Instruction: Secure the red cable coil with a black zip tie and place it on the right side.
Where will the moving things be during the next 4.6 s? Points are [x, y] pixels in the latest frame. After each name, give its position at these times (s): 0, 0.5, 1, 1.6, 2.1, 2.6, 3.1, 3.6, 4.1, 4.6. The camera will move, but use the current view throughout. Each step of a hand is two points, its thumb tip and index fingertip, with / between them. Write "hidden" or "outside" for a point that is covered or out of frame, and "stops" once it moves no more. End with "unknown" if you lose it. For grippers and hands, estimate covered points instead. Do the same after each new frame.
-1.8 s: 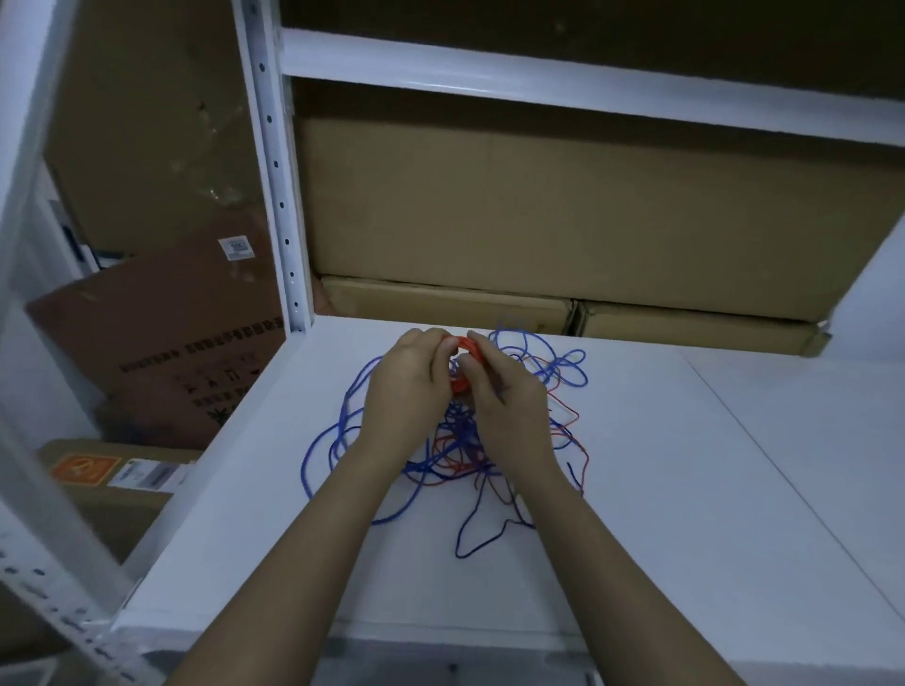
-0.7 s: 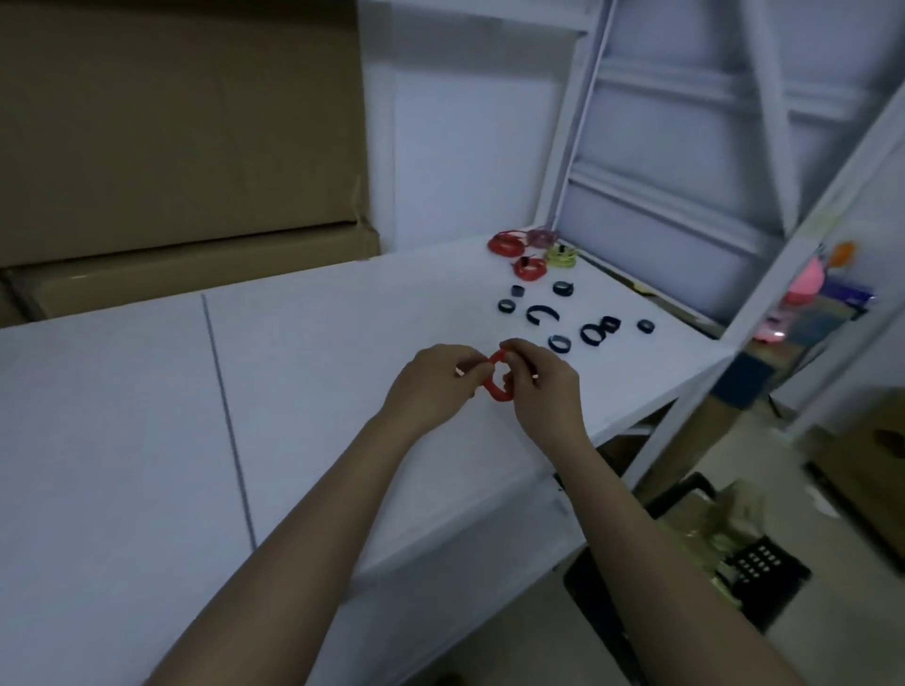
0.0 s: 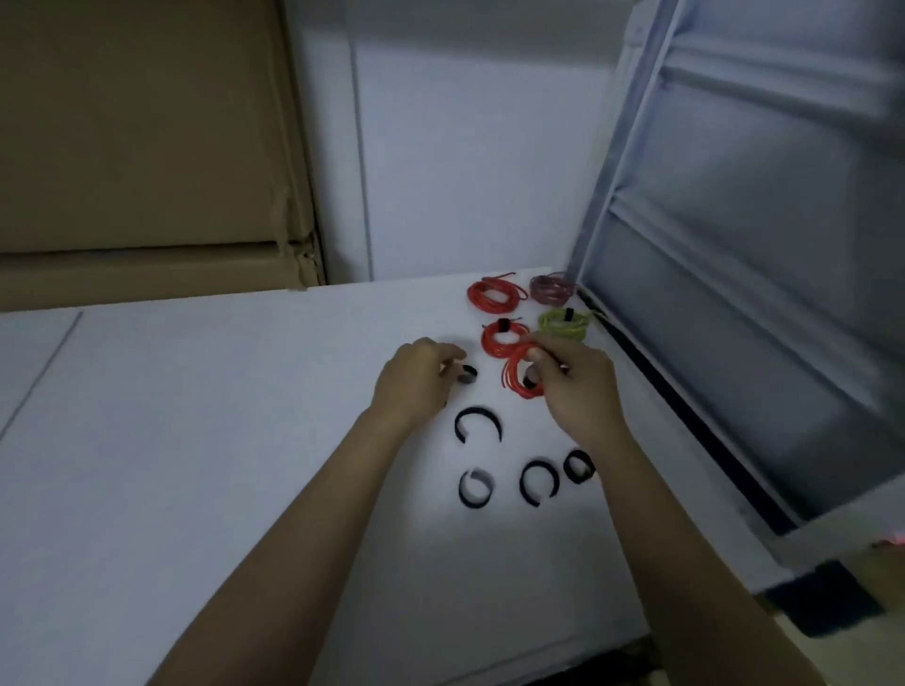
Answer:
red cable coil: [525, 371] [497, 346] [476, 351] [463, 373] [466, 371] [461, 375] [450, 377] [453, 378] [454, 376] [472, 386]
dark gray cable tie: [468, 373] [464, 365] [462, 346] [436, 345] [452, 349] [455, 351] [451, 358] [449, 358] [450, 353] [474, 358]
left hand: [454, 365]/[461, 356] [462, 367]/[461, 367] [447, 342]/[461, 337] [420, 328]/[432, 330] [441, 342]/[443, 332] [447, 359]/[458, 338] [437, 358]/[450, 340] [432, 361]/[453, 342] [441, 355]/[444, 339] [463, 371]/[481, 361]
right hand: [540, 351]/[520, 342] [505, 326]/[489, 320] [472, 330]/[459, 328] [458, 351]/[448, 351] [467, 352]/[456, 338] [467, 351]/[458, 329] [468, 355]/[457, 352] [468, 359]/[458, 360] [473, 354]/[458, 352] [484, 342]/[471, 342]

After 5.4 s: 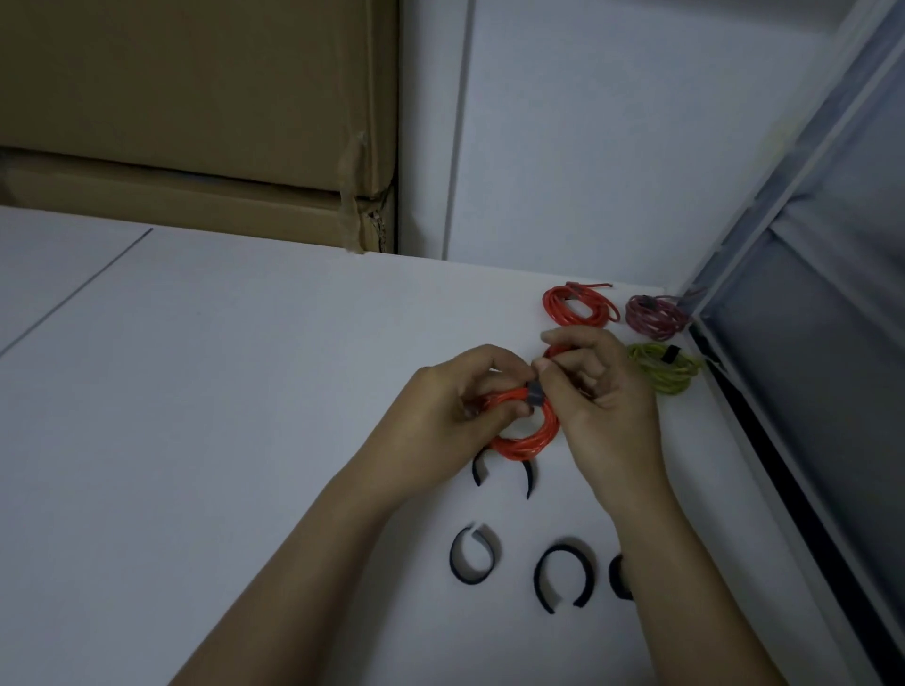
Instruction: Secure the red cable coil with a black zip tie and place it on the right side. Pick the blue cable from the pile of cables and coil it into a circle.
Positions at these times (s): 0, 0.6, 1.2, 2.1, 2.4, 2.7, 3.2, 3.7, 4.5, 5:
red cable coil: [520, 423] [498, 399] [506, 404] [682, 432] [701, 423] [695, 423] [711, 443] hidden hidden hidden
dark gray cable tie: [534, 392] [508, 366] [512, 373] [677, 406] [681, 404] [684, 402] hidden hidden hidden hidden
left hand: [524, 405]/[530, 379] [496, 362]/[508, 344] [511, 382]/[519, 363] [621, 363]/[624, 352] [593, 355]/[606, 344] [595, 352]/[606, 342] [293, 292]/[282, 263] outside outside outside
right hand: [539, 362]/[541, 340] [517, 368]/[506, 345] [520, 372]/[519, 367] [691, 416]/[702, 402] [671, 414]/[695, 426] [663, 419]/[683, 438] [469, 331]/[469, 297] outside outside outside

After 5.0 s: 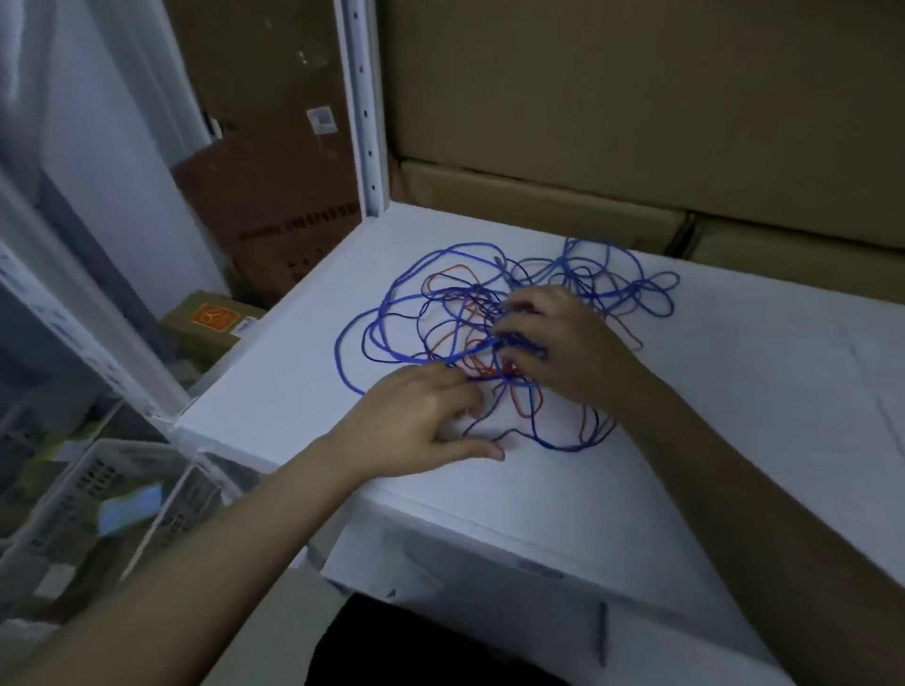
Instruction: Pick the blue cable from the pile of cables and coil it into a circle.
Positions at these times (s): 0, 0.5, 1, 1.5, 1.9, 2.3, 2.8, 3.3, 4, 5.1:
thin blue cable: [488, 328] [541, 333] [565, 287] [567, 112] [501, 296] [531, 226] [560, 256] [571, 89] outside [507, 244]
left hand: [501, 439]/[471, 419] [531, 363]/[525, 381] [557, 169]/[538, 196] outside [434, 208]/[425, 223] [389, 155]/[387, 171] [429, 178]/[430, 183] [491, 30]/[500, 47] outside [461, 220]/[472, 254]
right hand: [503, 348]/[498, 329] [556, 432]/[551, 438] [689, 288]/[686, 280] [644, 62]/[646, 28] [531, 251]/[536, 238] [611, 182]/[587, 189] [558, 174]/[539, 174] [571, 107]/[560, 107] outside [504, 197]/[505, 199]

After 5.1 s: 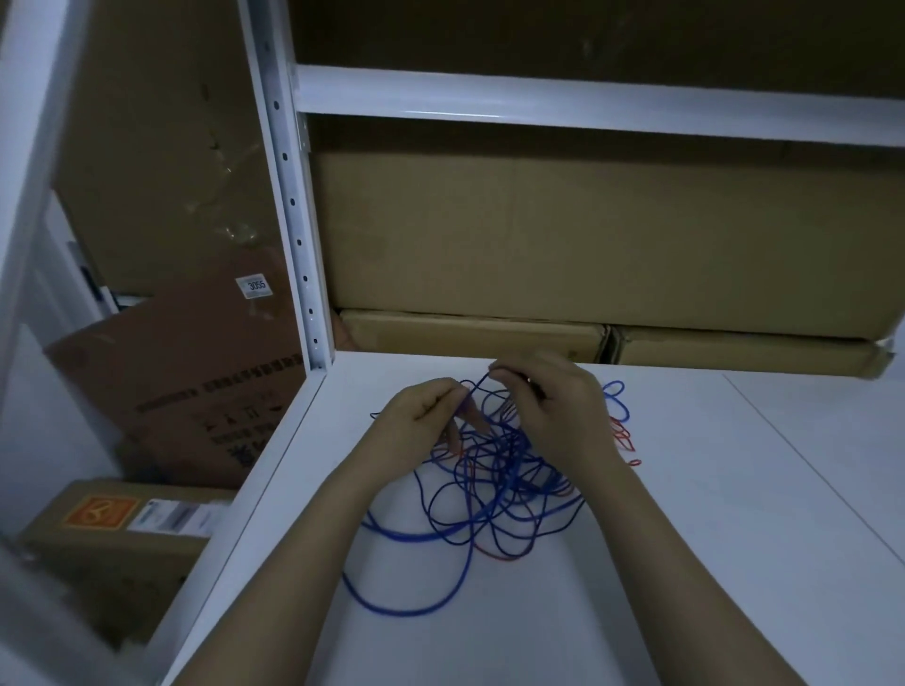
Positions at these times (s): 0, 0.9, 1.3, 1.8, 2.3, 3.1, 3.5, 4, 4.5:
thin blue cable: [478, 386] [405, 399] [465, 426] [408, 323] [438, 294] [435, 157] [397, 282] [452, 390] [367, 334]
left hand: [458, 388]/[474, 417] [403, 368]/[412, 360] [440, 420]/[439, 450] [375, 303]/[382, 322] [407, 271]/[430, 286] [389, 220]/[415, 233] [375, 235]/[402, 234] [437, 372]/[439, 411] [333, 314]/[348, 331]
right hand: [503, 366]/[498, 364] [413, 460]/[420, 489] [479, 416]/[494, 431] [559, 382]/[547, 401] [483, 363]/[475, 367] [494, 184]/[491, 211] [429, 344]/[433, 371] [477, 362]/[472, 392] [569, 383]/[543, 382]

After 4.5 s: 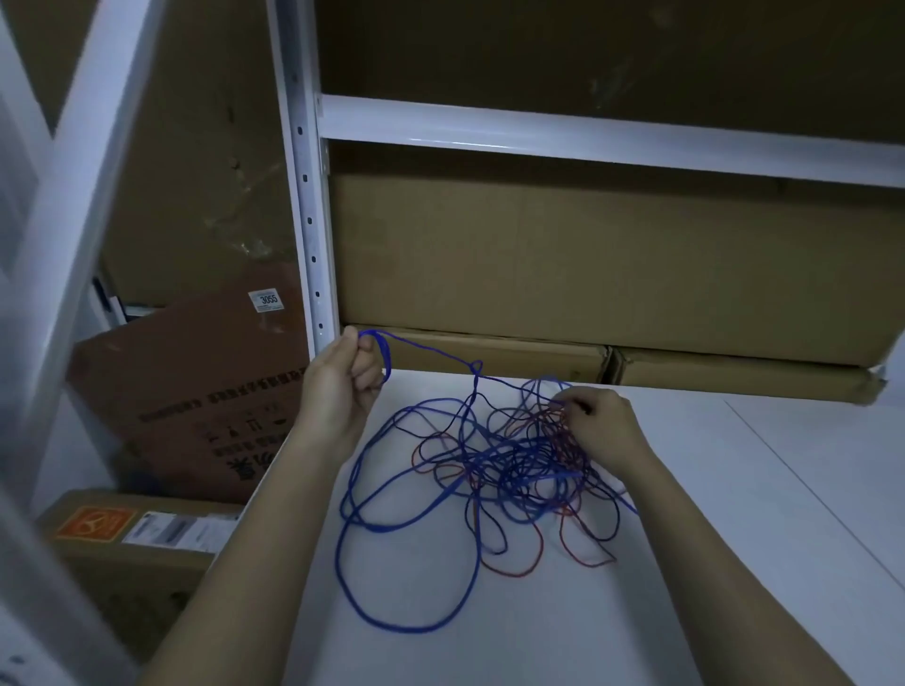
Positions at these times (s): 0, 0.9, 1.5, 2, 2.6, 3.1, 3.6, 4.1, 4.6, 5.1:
thin blue cable: [385, 351] [399, 319] [377, 317] [411, 328] [404, 326] [447, 360] [482, 440] [437, 375] [443, 296] [459, 311]
left hand: [352, 331]/[367, 347] [370, 297]/[393, 316] [343, 294]/[366, 308] [384, 305]/[406, 320] [377, 299]/[403, 319] [437, 322]/[464, 328] [478, 432]/[471, 466] [417, 351]/[434, 378] [413, 279]/[436, 309] [437, 289]/[450, 325]
right hand: [576, 402]/[550, 401] [513, 366]/[506, 361] [583, 409]/[573, 418] [494, 376]/[494, 357] [530, 401]/[512, 388] [447, 415]/[432, 432] [492, 443]/[486, 442] [501, 434]/[491, 450] [511, 330]/[503, 343] [471, 327]/[490, 339]

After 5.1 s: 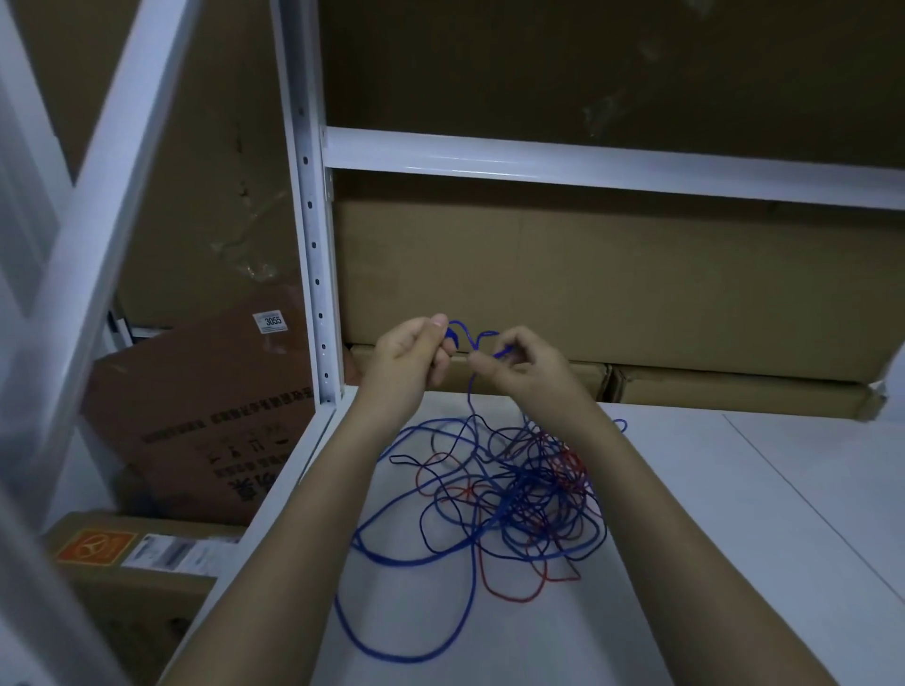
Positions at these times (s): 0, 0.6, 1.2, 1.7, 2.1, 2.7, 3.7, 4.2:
thin blue cable: [458, 334] [414, 348] [417, 323] [422, 341] [432, 357] [456, 433] [434, 356] [448, 386]
left hand: [437, 313]/[450, 348] [389, 330]/[410, 358] [393, 305]/[414, 332] [410, 308]/[430, 333] [434, 356]/[448, 367] [466, 425]/[447, 458] [437, 345]/[415, 380] [432, 362]/[456, 392]
right hand: [470, 350]/[489, 361] [540, 405]/[520, 404] [532, 408]/[508, 370] [500, 372]/[477, 382] [449, 443]/[448, 441] [490, 438]/[513, 373] [472, 359]/[457, 351] [495, 360]/[487, 367]

